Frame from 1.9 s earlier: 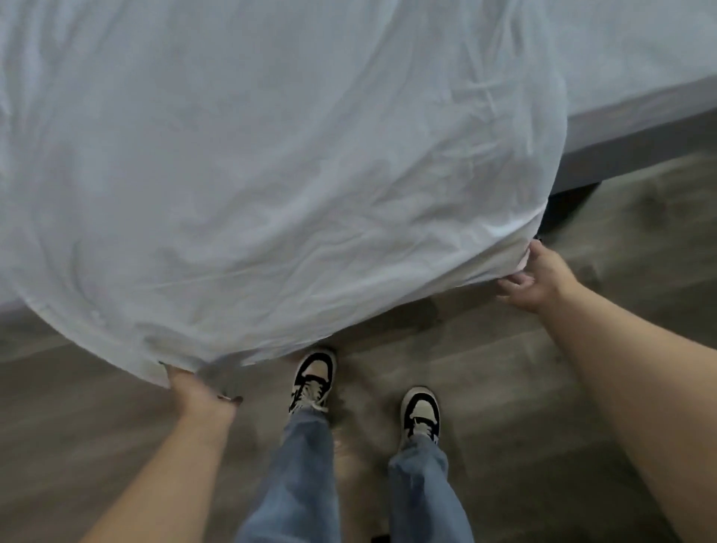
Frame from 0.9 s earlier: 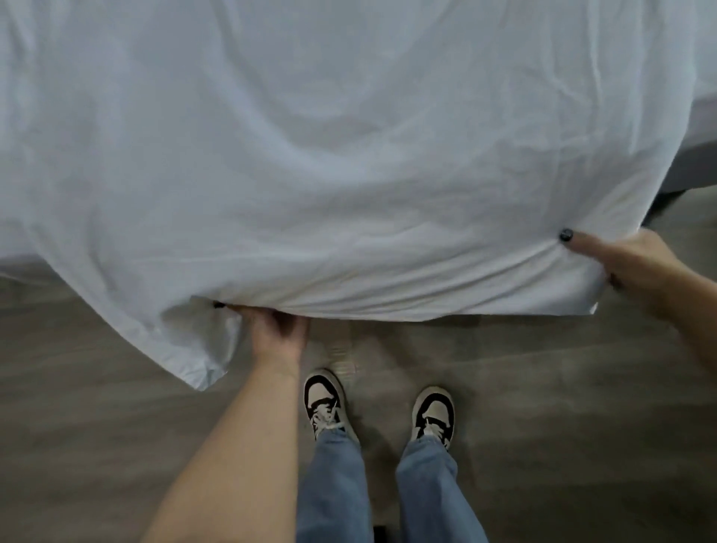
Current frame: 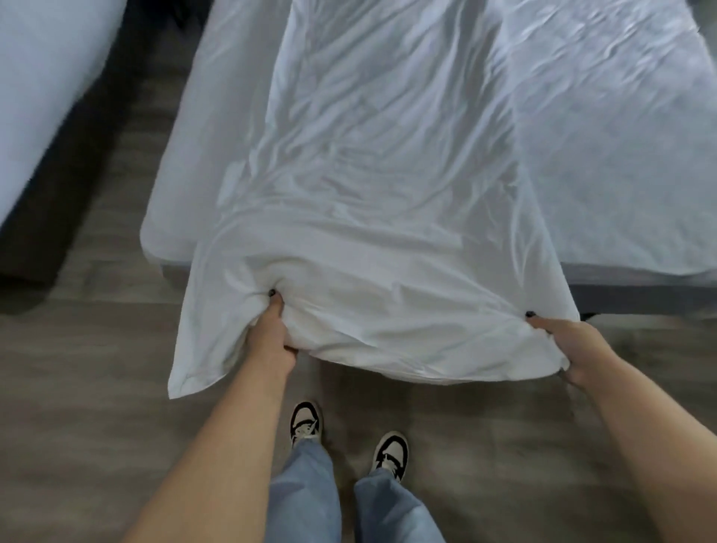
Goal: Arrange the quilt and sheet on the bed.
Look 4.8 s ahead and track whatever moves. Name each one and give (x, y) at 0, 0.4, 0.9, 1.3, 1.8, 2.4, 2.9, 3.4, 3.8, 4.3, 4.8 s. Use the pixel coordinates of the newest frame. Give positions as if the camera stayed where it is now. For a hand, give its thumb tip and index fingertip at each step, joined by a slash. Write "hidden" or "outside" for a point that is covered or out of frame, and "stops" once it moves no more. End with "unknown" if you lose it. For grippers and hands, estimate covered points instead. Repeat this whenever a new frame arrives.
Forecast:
white quilt: (387, 190) (398, 103) (399, 115) (413, 87) (406, 55) (412, 55) (397, 100) (389, 100) (393, 94) (391, 107) (394, 101)
left hand: (284, 283)/(288, 291) (262, 233)/(258, 248) (150, 301)/(173, 303) (72, 182)/(109, 175) outside outside (280, 40)/(268, 59) (274, 28)/(251, 41) (381, 68)/(378, 51) (353, 102)/(347, 87) (292, 139)/(249, 165)
right hand: (523, 320)/(533, 326) (597, 285)/(598, 286) outside outside outside outside (501, 61)/(521, 81) (517, 51)/(531, 52) (392, 66)/(394, 49) (394, 108)/(398, 96) (467, 142)/(518, 180)

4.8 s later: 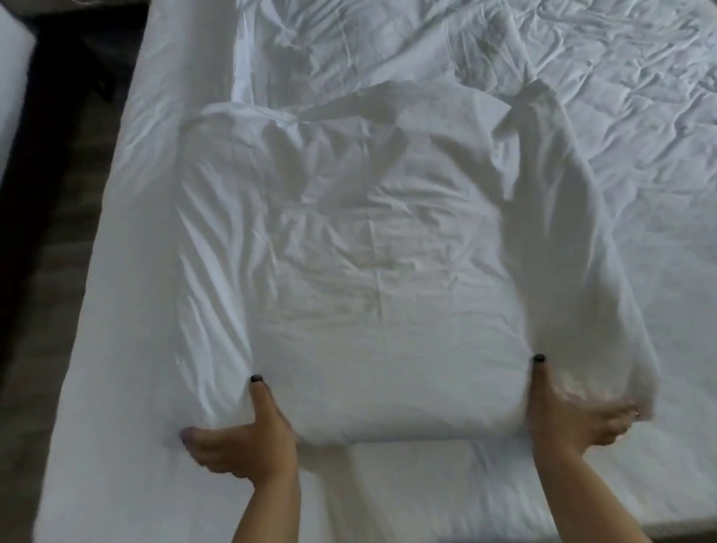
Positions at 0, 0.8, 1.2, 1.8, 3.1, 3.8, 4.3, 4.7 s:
white quilt: (387, 202) (387, 189) (413, 151) stops
left hand: (258, 378)/(194, 432) (304, 468)/(283, 481) outside unknown
right hand: (542, 356)/(629, 404) (647, 430)/(650, 441) outside unknown

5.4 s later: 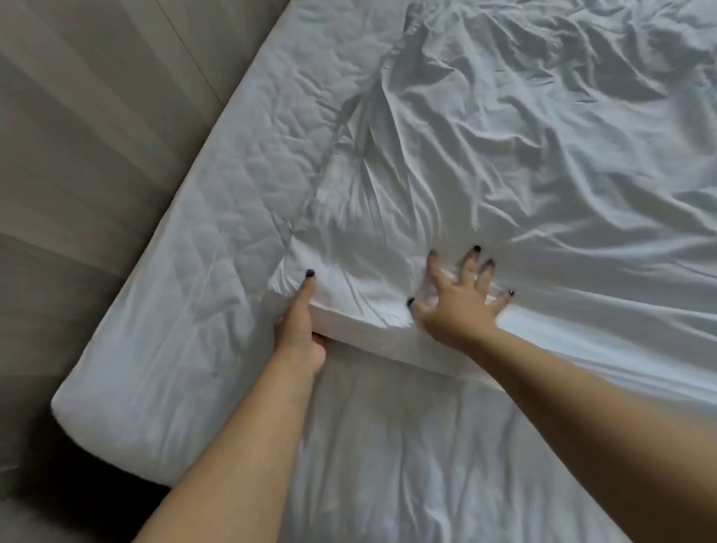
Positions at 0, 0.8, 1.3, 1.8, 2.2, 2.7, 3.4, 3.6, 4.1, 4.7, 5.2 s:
white quilt: (549, 190) outside outside outside outside outside outside outside outside outside outside
left hand: (327, 269)/(320, 284) outside outside outside outside outside outside outside outside outside outside
right hand: (409, 301)/(430, 251) outside outside outside outside outside outside outside outside outside outside

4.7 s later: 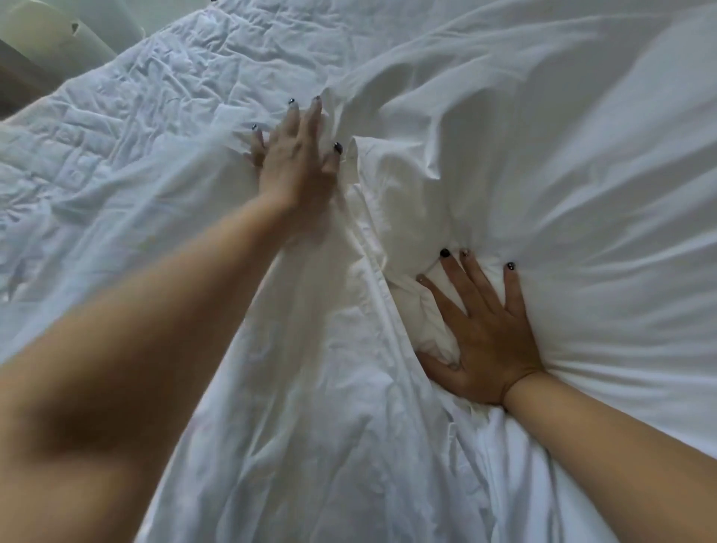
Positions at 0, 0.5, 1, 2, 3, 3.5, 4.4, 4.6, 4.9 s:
white quilt: (381, 291) (384, 370) (392, 398) outside outside outside outside outside outside
left hand: (331, 149)/(316, 109) (468, 493)/(426, 425) (437, 527)/(388, 449) outside outside outside outside outside outside
right hand: (414, 345)/(423, 276) (441, 359)/(426, 289) outside/(448, 460) outside outside outside outside outside outside

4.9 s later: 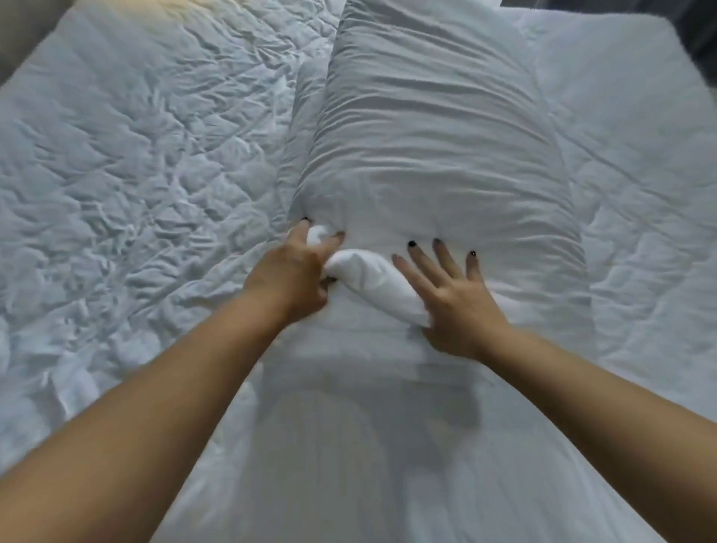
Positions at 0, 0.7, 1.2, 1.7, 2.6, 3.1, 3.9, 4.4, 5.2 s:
white quilt: (437, 185) (423, 209) (420, 220) (451, 243) (560, 359) (511, 341) (523, 354) (500, 338) (493, 316)
left hand: (333, 273)/(344, 226) (318, 237)/(280, 255) (319, 261)/(277, 287) (383, 329)/(363, 355) (362, 288)/(274, 289) (312, 230)/(275, 218) (280, 319)/(244, 308) (419, 361)/(399, 290) (489, 384)/(462, 315)
right hand: (422, 337)/(400, 260) (435, 325)/(431, 291) (490, 305)/(463, 335) (579, 293)/(564, 295) (676, 535)/outside (686, 537)/outside (380, 363)/(417, 316) (463, 411)/(505, 371) (534, 294)/(562, 258)

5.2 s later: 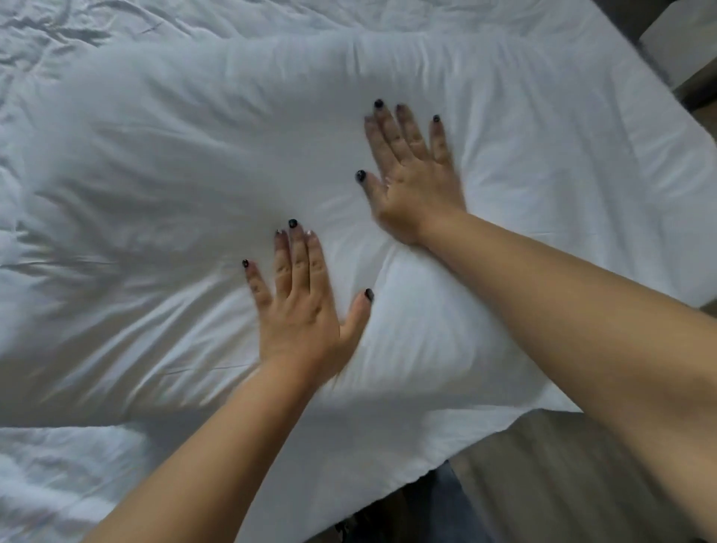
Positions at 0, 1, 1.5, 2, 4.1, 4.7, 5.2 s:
white quilt: (336, 218) (360, 216) (264, 247) (294, 246) hidden outside outside
left hand: (361, 290)/(303, 235) (291, 306)/(266, 381) (234, 325)/(260, 353) (240, 324)/(252, 355) unknown
right hand: (364, 172)/(374, 117) (524, 227)/(604, 214) (246, 111)/(287, 41) (259, 91)/(319, 49) unknown

